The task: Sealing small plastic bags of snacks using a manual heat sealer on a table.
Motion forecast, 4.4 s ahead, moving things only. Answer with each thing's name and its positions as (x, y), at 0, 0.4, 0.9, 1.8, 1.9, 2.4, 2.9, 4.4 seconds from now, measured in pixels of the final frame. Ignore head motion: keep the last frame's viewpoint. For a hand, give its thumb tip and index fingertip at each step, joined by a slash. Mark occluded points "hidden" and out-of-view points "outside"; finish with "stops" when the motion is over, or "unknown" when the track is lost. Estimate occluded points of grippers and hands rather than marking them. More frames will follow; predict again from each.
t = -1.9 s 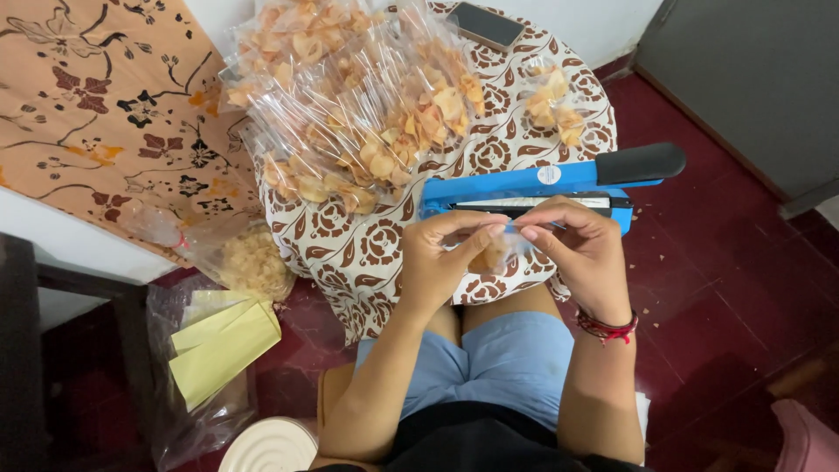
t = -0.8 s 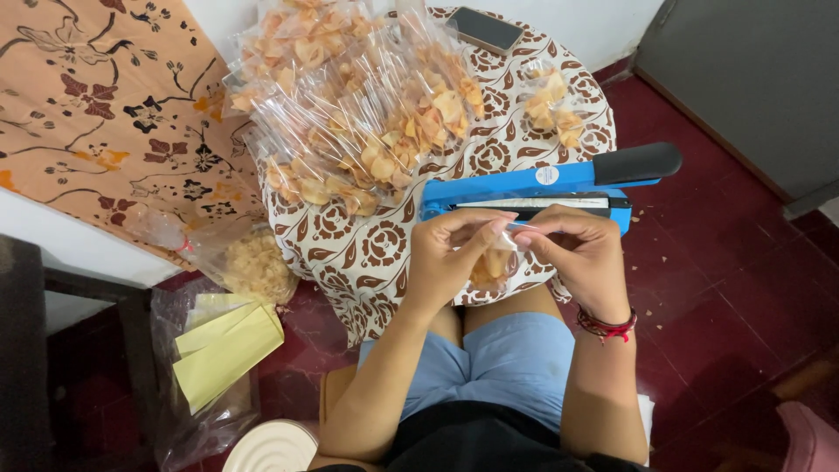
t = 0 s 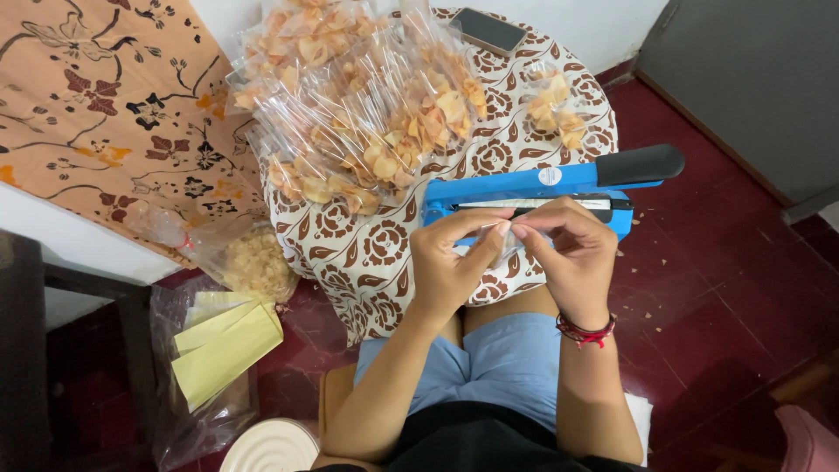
left hand: (507, 223)/(510, 221) (507, 226)/(505, 226) (514, 236)/(517, 224) (514, 235)/(505, 213) (514, 236)/(502, 211) (491, 233)/(481, 202) (483, 226)/(473, 200) (497, 226)/(496, 250)
right hand: (513, 225)/(520, 222) (514, 229)/(518, 231) (514, 232)/(519, 234) (518, 232)/(528, 231) (517, 232)/(529, 231) (523, 230)/(526, 230) (527, 226)/(534, 229) (534, 239)/(534, 209)

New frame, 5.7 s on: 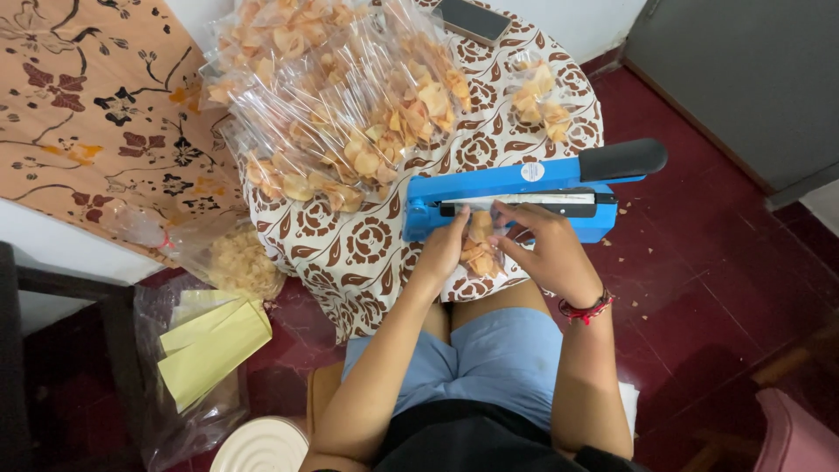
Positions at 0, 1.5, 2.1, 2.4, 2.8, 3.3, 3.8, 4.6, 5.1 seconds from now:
blue heat sealer with black handle: (519, 195) (518, 204) (519, 207) stops
left hand: (483, 202)/(494, 242) (481, 212)/(487, 252) (476, 213)/(476, 253) (476, 215)/(475, 255) stops
right hand: (494, 237)/(493, 203) (642, 167)/(613, 160) (641, 170)/(597, 175) (640, 173)/(599, 174) (633, 173)/(603, 175) (626, 171)/(603, 178) (631, 170)/(603, 177) stops

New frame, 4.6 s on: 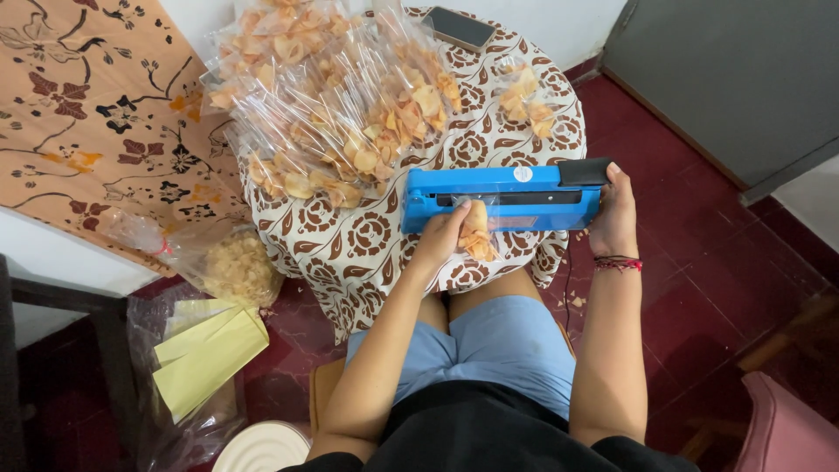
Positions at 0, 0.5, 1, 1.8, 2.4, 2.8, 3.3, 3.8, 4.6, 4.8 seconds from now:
small clear bag of chips: (477, 229) (478, 230) (477, 230) (476, 228) (480, 225) (484, 224) (487, 233) (499, 254) stops
left hand: (474, 203)/(470, 242) (475, 204)/(471, 243) (476, 204)/(473, 243) (477, 203)/(475, 241) (475, 204)/(475, 240) (472, 206)/(472, 239) (478, 214)/(478, 250) (491, 239)/(480, 270) (503, 248)/(497, 247) (501, 245)/(496, 245)
right hand: (614, 155)/(581, 168) (614, 154)/(581, 163) (616, 156)/(588, 163) (624, 155)/(618, 146) (614, 168)/(615, 156) (616, 171)/(618, 159) (605, 178)/(592, 200) (515, 240)/(521, 215) (511, 220)/(512, 214) (520, 211)/(512, 215)

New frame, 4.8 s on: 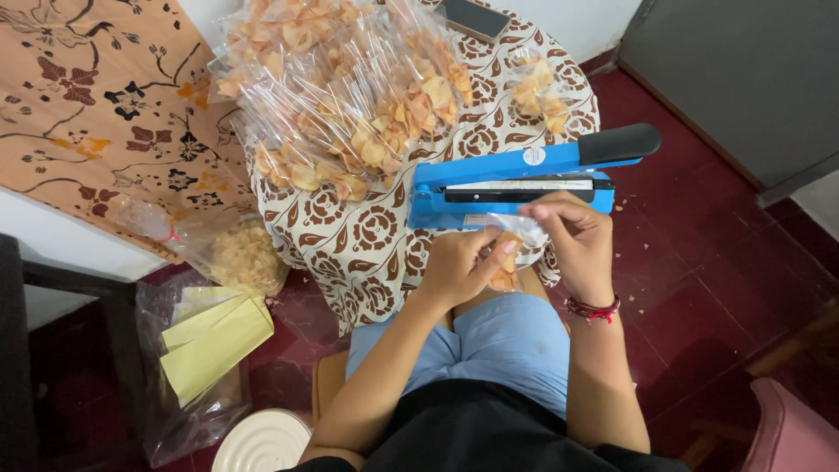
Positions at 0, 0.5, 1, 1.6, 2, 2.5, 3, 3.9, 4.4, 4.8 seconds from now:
small clear bag of chips: (507, 256) (508, 257) (503, 223) (653, 55) (563, 92) (550, 104) stops
small clear bag of chips: hidden hidden hidden hidden (363, 135) (354, 128) (493, 185) (494, 229) (494, 244) (497, 257)
left hand: (511, 246)/(505, 245) (513, 249)/(507, 248) (498, 232)/(486, 203) (361, 141)/(334, 144) (367, 146)/(359, 153) (359, 134)/(338, 128) (493, 183)/(488, 152) (497, 203)/(498, 188) (486, 203)/(492, 196) (473, 211)/(484, 196)
right hand: (531, 211)/(524, 214) (516, 226)/(517, 222) (504, 246)/(516, 222) (649, 71)/(675, 55) (571, 88)/(578, 81) (635, 50)/(647, 45) (535, 163)/(526, 140) (516, 201)/(516, 201) (526, 202)/(524, 197) (521, 211)/(523, 201)

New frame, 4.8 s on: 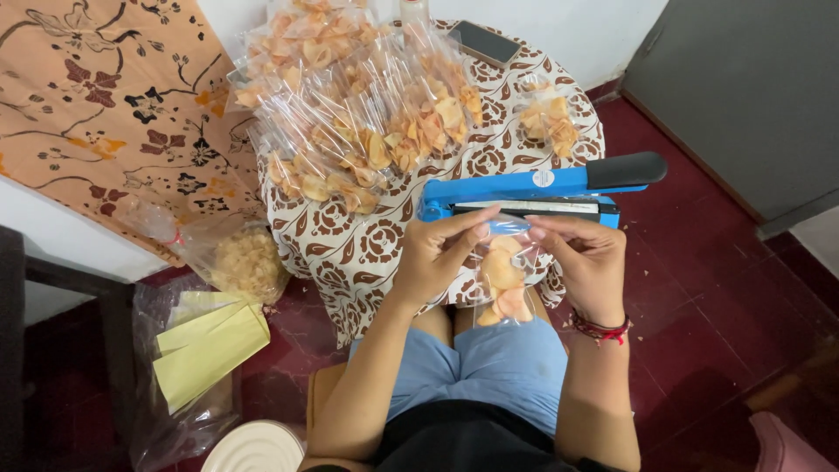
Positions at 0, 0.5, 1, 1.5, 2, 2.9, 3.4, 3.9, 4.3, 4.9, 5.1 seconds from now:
small clear bag of chips: (505, 274) (496, 270) (493, 263) (492, 259) (493, 260) (488, 264) (488, 262) (483, 263) (505, 261) (498, 243) (496, 243)
left hand: (483, 228)/(494, 214) (452, 233)/(490, 229) (495, 231)/(492, 220) (492, 229)/(491, 225) (494, 232)/(491, 229) (471, 226)/(479, 228) (466, 222)/(477, 227) (456, 225)/(474, 219) (496, 243)/(497, 271) (491, 220)/(485, 254) (489, 220)/(476, 256)
right hand: (529, 230)/(531, 221) (537, 233)/(520, 230) (513, 237)/(515, 216) (496, 227)/(497, 220) (499, 229)/(504, 226) (507, 227)/(511, 226) (513, 222)/(515, 221) (511, 224)/(514, 223) (526, 223)/(530, 226) (665, 185)/(656, 193) (665, 170)/(660, 155)

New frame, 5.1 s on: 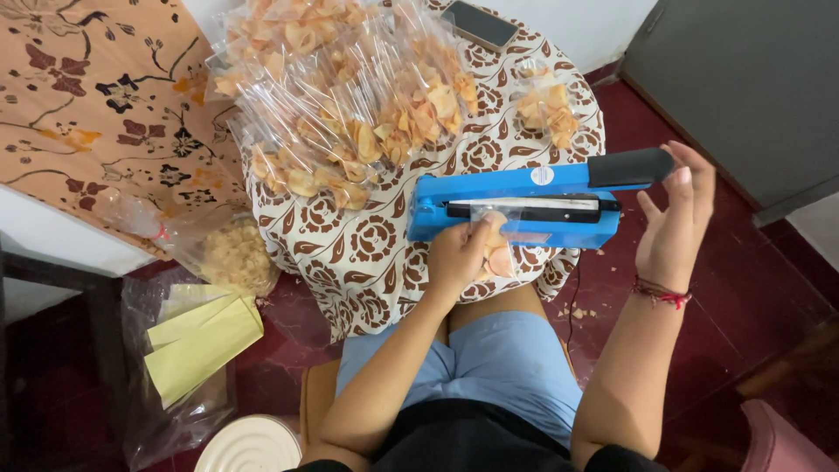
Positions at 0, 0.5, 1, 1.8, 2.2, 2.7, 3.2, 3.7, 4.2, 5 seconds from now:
right hand: (678, 170)/(671, 152) (647, 176)/(638, 152) (640, 187)/(640, 169) (643, 189)/(604, 185) (640, 187)/(601, 179) (639, 189)/(649, 182) (637, 191)/(653, 183) (636, 191)/(647, 181) (636, 191)/(640, 180) (639, 187)/(610, 183)

